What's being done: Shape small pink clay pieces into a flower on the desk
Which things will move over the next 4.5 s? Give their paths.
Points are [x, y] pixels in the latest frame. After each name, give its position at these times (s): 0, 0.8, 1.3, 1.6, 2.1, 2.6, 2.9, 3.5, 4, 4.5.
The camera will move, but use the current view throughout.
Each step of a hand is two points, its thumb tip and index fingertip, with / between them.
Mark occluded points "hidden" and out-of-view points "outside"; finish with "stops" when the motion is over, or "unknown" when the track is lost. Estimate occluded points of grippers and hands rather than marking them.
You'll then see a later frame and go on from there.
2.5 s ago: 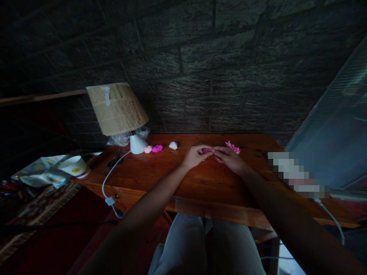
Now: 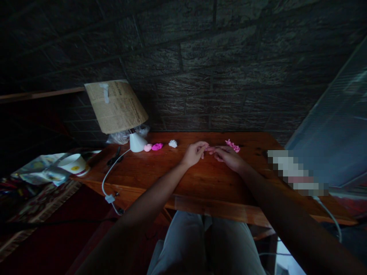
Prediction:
left hand: [209, 146]/[209, 147] [210, 147]/[208, 149] [213, 150]/[211, 150] stops

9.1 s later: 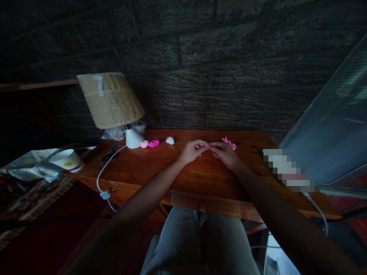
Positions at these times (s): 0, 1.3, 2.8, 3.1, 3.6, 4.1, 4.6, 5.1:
left hand: [209, 148]/[208, 146] [209, 146]/[208, 145] [208, 144]/[206, 148] [207, 143]/[205, 144] [207, 145]/[204, 144] [207, 145]/[204, 145] [206, 144]/[204, 145] [205, 141]/[203, 144]

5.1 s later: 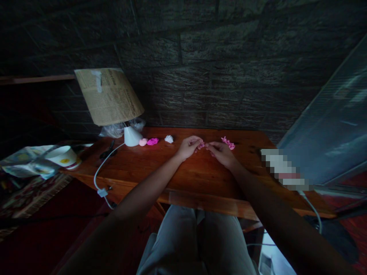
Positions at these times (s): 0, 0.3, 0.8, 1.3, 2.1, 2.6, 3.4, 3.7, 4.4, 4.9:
left hand: [204, 140]/[202, 143] [203, 139]/[200, 144] [205, 142]/[201, 141] [204, 141]/[202, 141] [209, 146]/[207, 148] [209, 149]/[209, 147] [208, 147]/[206, 147] stops

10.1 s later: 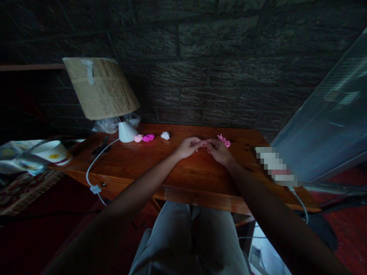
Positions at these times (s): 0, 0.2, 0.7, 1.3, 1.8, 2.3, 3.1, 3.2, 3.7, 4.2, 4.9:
small pink clay flower bud: [204, 143] [204, 143] [211, 148] [208, 143] [197, 132] stops
small pink clay petal: hidden hidden hidden [217, 133] [199, 126] [203, 129] [201, 133] stops
left hand: [206, 144]/[204, 146] [205, 143]/[203, 145] [211, 147]/[208, 148] [210, 144]/[209, 144] [199, 133]/[199, 134] [199, 134]/[199, 133] [200, 135]/[199, 134] [200, 135]/[199, 134] [201, 136]/[200, 135] stops
right hand: [203, 141]/[201, 146] [202, 141]/[201, 146] [221, 130]/[221, 131] [215, 134]/[216, 132] [200, 126]/[201, 126] [202, 132]/[203, 131] [200, 134]/[200, 135] stops

